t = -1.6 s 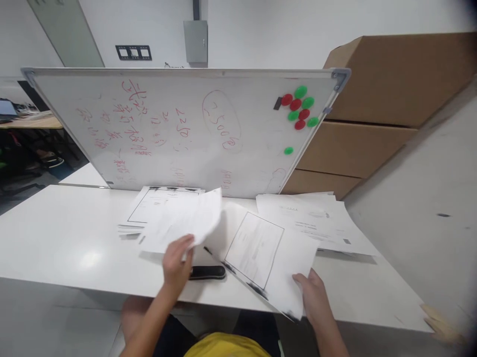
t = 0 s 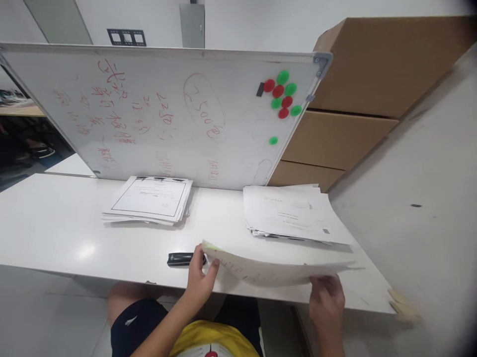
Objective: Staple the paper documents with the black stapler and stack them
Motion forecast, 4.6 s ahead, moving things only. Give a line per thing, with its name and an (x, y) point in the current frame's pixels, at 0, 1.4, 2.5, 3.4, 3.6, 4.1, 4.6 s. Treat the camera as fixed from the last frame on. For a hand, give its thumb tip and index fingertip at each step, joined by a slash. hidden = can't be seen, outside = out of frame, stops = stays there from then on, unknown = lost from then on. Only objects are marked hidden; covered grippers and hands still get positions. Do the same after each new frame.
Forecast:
printed text document: (276, 270) (257, 284) (298, 254) (287, 220) (285, 213) stops
black stapler: (185, 260) (192, 256) (194, 254) (188, 260) stops
black-bordered paper sheet: (151, 197) (151, 197) (151, 197) (151, 195) (159, 198) (193, 219) (201, 234)
white sheet with small stamp: hidden hidden hidden hidden (126, 194) (126, 194) (125, 203)
left hand: (216, 255)/(213, 248) (191, 260)/(199, 247) (192, 256)/(198, 246) (169, 217)/(169, 203) (171, 219)/(175, 213) (163, 219)/(166, 210) (140, 226)/(146, 223)
right hand: (313, 270)/(321, 270) (295, 292)/(298, 285) (340, 260)/(346, 260) unknown

